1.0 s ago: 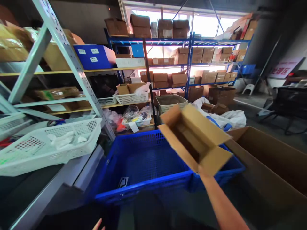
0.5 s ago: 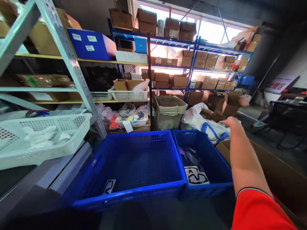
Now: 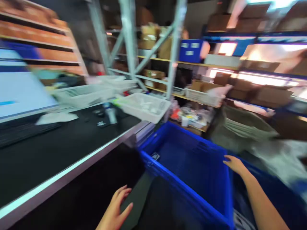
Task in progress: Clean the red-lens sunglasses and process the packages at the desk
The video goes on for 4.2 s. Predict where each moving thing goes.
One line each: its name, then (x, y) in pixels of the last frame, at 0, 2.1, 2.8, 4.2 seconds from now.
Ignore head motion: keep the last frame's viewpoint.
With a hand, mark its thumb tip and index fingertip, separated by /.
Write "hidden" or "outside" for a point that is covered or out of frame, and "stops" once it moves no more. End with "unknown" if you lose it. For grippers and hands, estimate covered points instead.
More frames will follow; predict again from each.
gray handheld barcode scanner: (110, 113) (110, 113) (110, 113) (65, 118)
right hand: (227, 156)/(227, 153) outside outside (42, 116)/(53, 121)

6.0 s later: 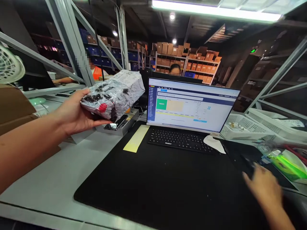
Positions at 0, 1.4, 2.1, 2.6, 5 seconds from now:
gray plastic-wrapped package: (114, 96) (111, 95) (110, 93) (106, 92) hidden
left hand: (98, 94)/(107, 92) (93, 93)/(103, 88) (92, 92)/(100, 88) (85, 90)/(98, 85) unknown
right hand: (236, 168)/(241, 161) (184, 146)/(183, 140) (185, 148)/(182, 147) (197, 147)/(194, 145) (242, 161)/(242, 155)

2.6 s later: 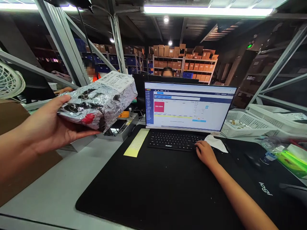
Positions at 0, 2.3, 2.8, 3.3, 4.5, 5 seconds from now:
gray plastic-wrapped package: (100, 101) hidden hidden (118, 184) hidden hidden
black computer mouse: (253, 160) (248, 158) (248, 158) (247, 158) (247, 156) (249, 156)
right hand: (197, 148)/(194, 145) (245, 159)/(245, 152) (245, 158)/(244, 153) (244, 158)/(243, 152) (245, 156)/(248, 152) (246, 157)/(249, 152)

